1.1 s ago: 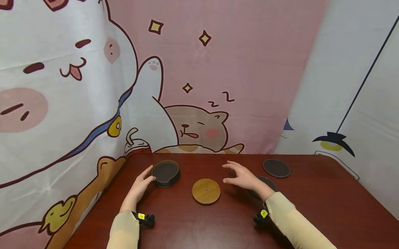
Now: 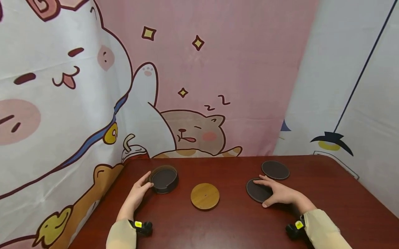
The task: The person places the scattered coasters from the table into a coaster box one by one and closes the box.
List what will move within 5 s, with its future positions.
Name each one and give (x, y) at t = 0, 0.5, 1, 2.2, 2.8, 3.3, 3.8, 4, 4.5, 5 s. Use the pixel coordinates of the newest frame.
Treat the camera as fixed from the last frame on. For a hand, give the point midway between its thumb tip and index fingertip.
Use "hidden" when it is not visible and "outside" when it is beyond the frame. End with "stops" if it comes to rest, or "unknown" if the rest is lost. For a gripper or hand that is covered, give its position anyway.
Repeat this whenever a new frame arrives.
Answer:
dark round coaster: (261, 190) (261, 190) (259, 189) (252, 174) (248, 170) (241, 168) (227, 173) (218, 174) (216, 174) (208, 165)
right hand: (263, 193) (263, 193) (261, 191) (255, 177) (250, 174) (243, 172) (229, 174) (228, 178) (227, 171) (221, 162)

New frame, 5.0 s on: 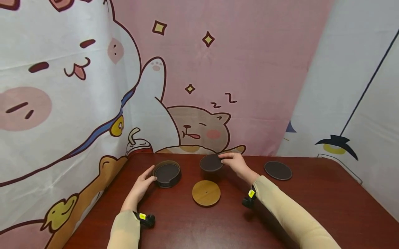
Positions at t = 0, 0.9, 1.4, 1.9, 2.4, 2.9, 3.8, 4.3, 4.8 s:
dark round coaster: (211, 163) (166, 171) stops
right hand: (224, 160) (177, 171) (178, 177) (189, 176) (256, 166) (284, 168) (279, 170) stops

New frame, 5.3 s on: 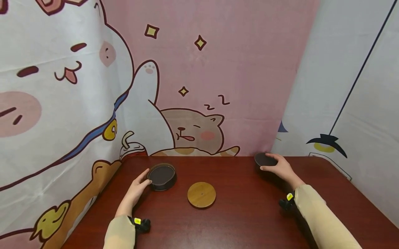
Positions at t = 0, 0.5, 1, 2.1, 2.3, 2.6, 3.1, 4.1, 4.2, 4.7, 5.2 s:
dark round coaster: (266, 160) (252, 159) (232, 159) (191, 162) (184, 164) (174, 169) (165, 174) (159, 174) stops
right hand: (269, 161) (255, 160) (235, 161) (195, 164) (188, 166) (178, 170) (169, 174) (163, 175) (164, 175) (186, 181) (200, 199)

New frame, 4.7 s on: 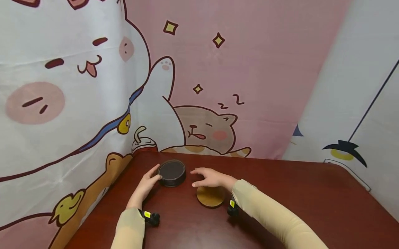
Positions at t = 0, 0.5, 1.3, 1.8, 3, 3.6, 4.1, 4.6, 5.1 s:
round wooden lid: (211, 194) (210, 195) (210, 189) (211, 181) (197, 168) (182, 169) (176, 168) (172, 168) (170, 169)
right hand: (195, 179) (209, 198) (211, 193) (212, 185) (198, 173) (182, 172) (178, 171) (174, 173) (172, 174)

